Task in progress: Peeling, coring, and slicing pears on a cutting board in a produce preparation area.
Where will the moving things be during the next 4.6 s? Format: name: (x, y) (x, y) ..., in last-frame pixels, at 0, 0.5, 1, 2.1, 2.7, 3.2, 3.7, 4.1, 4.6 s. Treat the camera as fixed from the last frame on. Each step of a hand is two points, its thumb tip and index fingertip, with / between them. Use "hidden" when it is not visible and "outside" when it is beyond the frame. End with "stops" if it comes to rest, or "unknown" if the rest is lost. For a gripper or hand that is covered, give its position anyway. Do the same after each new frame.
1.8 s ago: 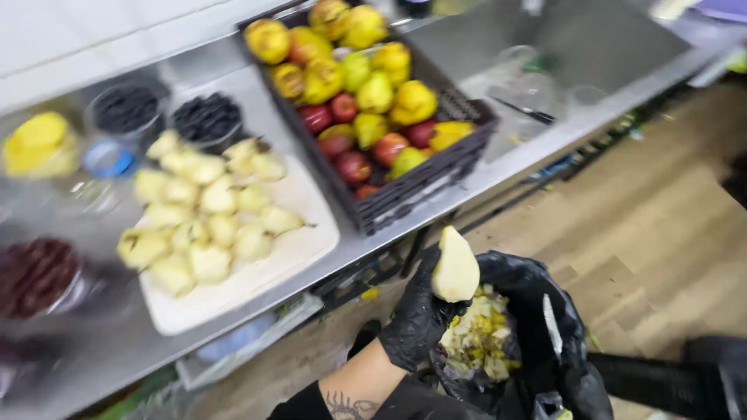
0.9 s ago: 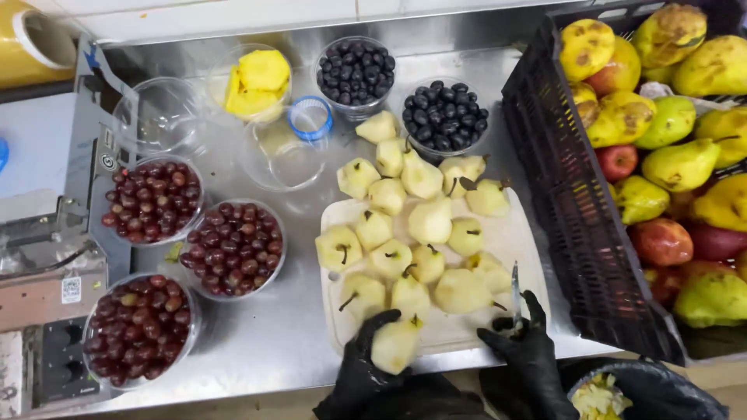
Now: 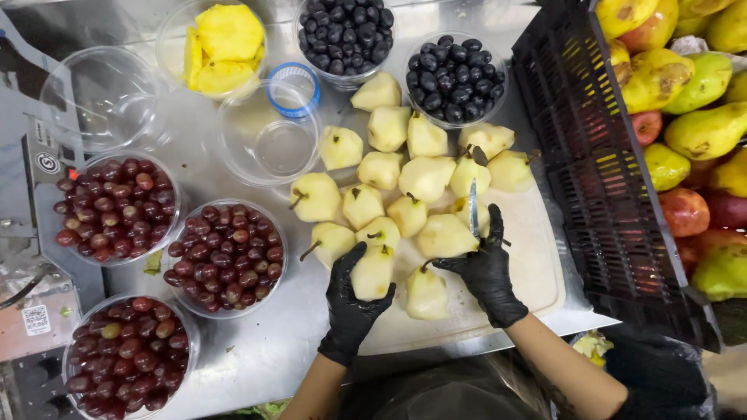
small kitchen knife: (474, 213) (539, 256) (550, 282) (526, 295) (520, 296) (523, 291) (525, 286) (528, 291) (509, 289)
peeled pear: (372, 272) (483, 325) (463, 296) (497, 287) (497, 291) (484, 290) (489, 281) (490, 276) (479, 273)
left hand: (393, 286)/(363, 248) (499, 343)/(475, 295) (482, 301)/(455, 271) (510, 298)/(486, 256) (506, 305)/(482, 269) (499, 302)/(471, 266) (496, 293)/(476, 272) (505, 296)/(466, 260) (494, 294)/(462, 257)
right hand: (436, 263)/(494, 207) (527, 293)/(536, 270) (568, 323)/(560, 303) (562, 341)/(547, 303) (549, 345)/(532, 304) (518, 333)/(502, 291) (555, 329)/(542, 295) (549, 334)/(547, 304) (536, 339)/(528, 302)

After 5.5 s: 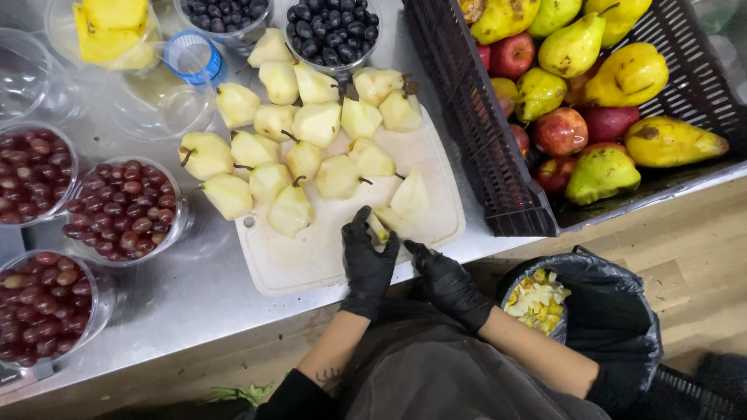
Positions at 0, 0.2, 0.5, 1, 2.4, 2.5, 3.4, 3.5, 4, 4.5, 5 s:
small kitchen knife: (415, 241) (418, 242) (425, 245) (369, 244) (364, 253) (359, 251) (362, 264) (371, 266) (397, 264) (389, 247) (438, 258)
peeled pear: (378, 228) (357, 227) (357, 244) (355, 252) (351, 263) (350, 262) (346, 257) (347, 255) (358, 256) (366, 246) (372, 279)
peeled pear wedge: (399, 222) (391, 212) (378, 209) stops
left hand: (393, 236)/(365, 207) (365, 236)/(345, 215) (358, 253)/(326, 222) (374, 270)/(326, 233) (380, 294)/(342, 259) (376, 292)/(334, 259) (368, 267)/(314, 247) (369, 266)/(314, 245) (370, 267)/(334, 254) (363, 256)/(346, 246) (367, 282)/(353, 271)
right hand: (419, 272)/(410, 242) (431, 261)/(422, 236) (453, 272)/(441, 247) (406, 274)/(385, 246) (395, 285)/(383, 259) (394, 285)/(378, 259) (409, 298)/(383, 271) (425, 312)/(397, 272) (431, 278)/(417, 263) (436, 253)/(416, 245) (467, 275)/(450, 255)

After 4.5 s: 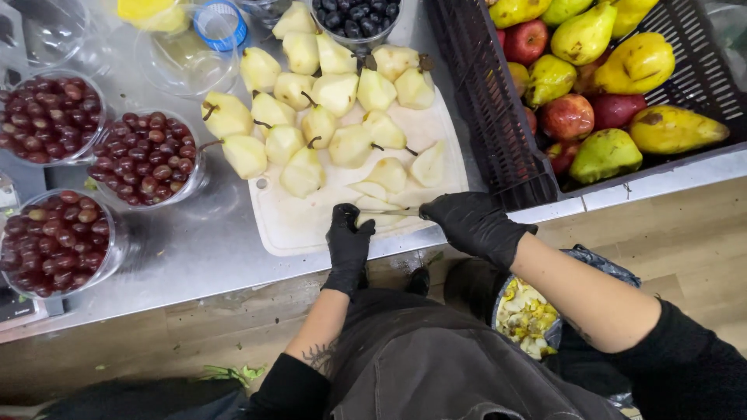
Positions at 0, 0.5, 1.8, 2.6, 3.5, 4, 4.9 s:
small kitchen knife: (399, 211) (446, 216) (476, 227) (477, 231) (491, 236) (389, 199) (402, 211)
peeled pear: (376, 216) (380, 244) hidden hidden hidden hidden hidden
peeled pear wedge: (388, 175) (388, 175) (388, 175) (388, 175) (389, 183) (382, 200) (385, 198)
thin pear slices: (370, 192) (370, 192) (390, 214) (207, 61) (222, 71) stops
left hand: (372, 225)/(357, 213) (375, 247)/(362, 236) (387, 221)/(387, 210) (196, 27)/(172, 27) (401, 208)/(401, 181) (391, 218)/(368, 196) (382, 222)/(363, 204)
right hand: (443, 219)/(425, 212) (473, 233)/(457, 214) (509, 236)/(490, 233) (526, 244)/(514, 244) (513, 247)/(495, 230) (425, 239)/(403, 203) (428, 247)/(411, 216)

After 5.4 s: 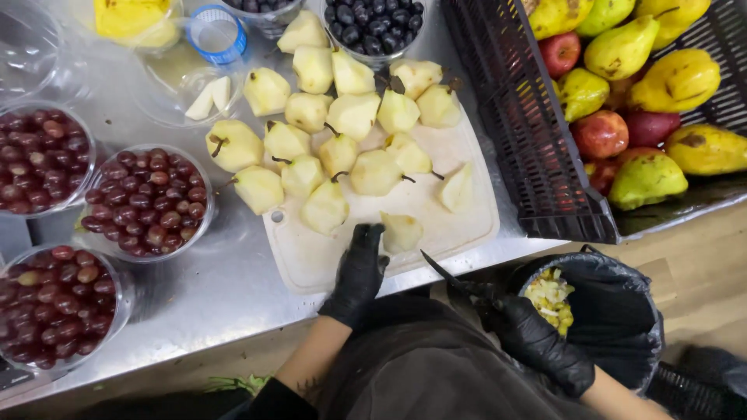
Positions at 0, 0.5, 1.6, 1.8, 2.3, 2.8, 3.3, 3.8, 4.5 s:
small kitchen knife: (446, 274) (435, 273) hidden hidden (500, 93) (534, 204) (473, 235) (436, 227) (451, 232)
peeled pear half: (455, 188) (455, 188) (455, 188) (455, 188) (455, 188) (469, 180) (419, 218) stops
peeled pear wedge: (400, 232) (411, 226) (206, 104) (148, 77) hidden hidden hidden hidden hidden
left hand: (385, 256)/(377, 225) (398, 240)/(411, 211) (236, 114)/(178, 85) (160, 90)/(128, 71) (423, 208)/(428, 181) (473, 199)/(470, 167) (424, 246)/(406, 214) (422, 238)/(399, 215) (418, 240)/(395, 219)
right hand: (478, 310)/(463, 292) (446, 313)/(448, 277) (289, 159)/(255, 122) (259, 112)/(216, 73) (506, 158)/(513, 121) (542, 257)/(542, 240) (491, 284)/(487, 245) (473, 275)/(453, 236) (477, 273)/(464, 240)

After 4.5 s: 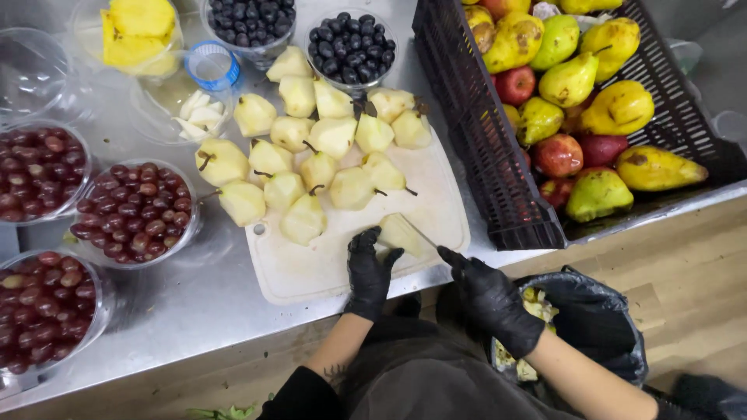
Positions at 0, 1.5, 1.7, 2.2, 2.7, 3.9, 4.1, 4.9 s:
small kitchen knife: (427, 239) (416, 280) (416, 271) (398, 260) (383, 173) (441, 203) (443, 204) (468, 226)
peeled pear half: (400, 234) (404, 231) (406, 237) (374, 235) (115, 116) hidden hidden hidden
left hand: (399, 249)/(376, 229) (381, 236)/(406, 214) (385, 251)/(403, 216) (388, 251)/(368, 213) (170, 116)/(111, 89) (167, 81)/(149, 76) (183, 92)/(169, 87) (195, 87)/(198, 79)
right hand: (453, 278)/(438, 245) (432, 300)/(427, 290) (418, 290)/(417, 266) (404, 275)/(398, 249) (411, 221)/(401, 185) (461, 245)/(454, 214) (463, 248)/(457, 218) (506, 257)/(486, 258)

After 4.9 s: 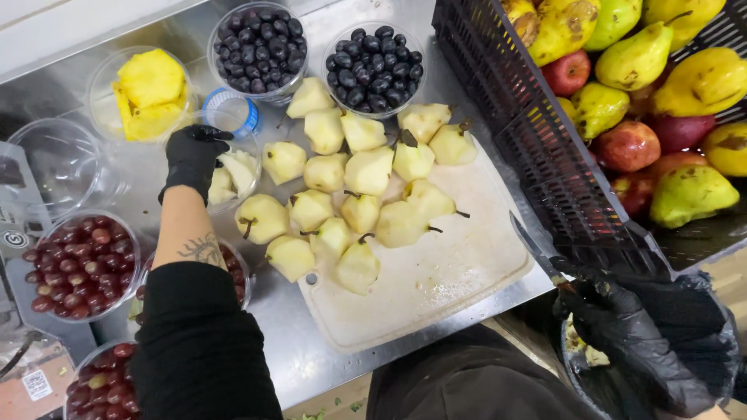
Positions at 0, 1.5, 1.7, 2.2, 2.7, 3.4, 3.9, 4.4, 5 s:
small kitchen knife: (539, 257) (479, 266) (471, 271) (463, 272) (457, 274) (499, 291) (479, 292) (459, 277) (453, 277)
large peeled pear: (402, 223) (455, 271) (458, 268) (455, 274) (455, 285) (454, 284) (455, 274) (453, 272) (445, 271)
left hand: (227, 150)/(228, 141) (450, 269)/(445, 262) (451, 272)/(449, 267) (446, 271)/(444, 266) (443, 280)/(441, 274) (449, 282)/(445, 277) (456, 277)/(448, 283) (458, 278)/(451, 282) (449, 282)/(442, 287)
right hand: (592, 291)/(566, 292) (520, 312)/(500, 275) (516, 316)/(491, 277) (497, 318)/(474, 279) (491, 318)/(477, 281) (529, 325)/(521, 304) (524, 341)/(502, 301) (496, 331)/(478, 286) (479, 299)/(459, 275)

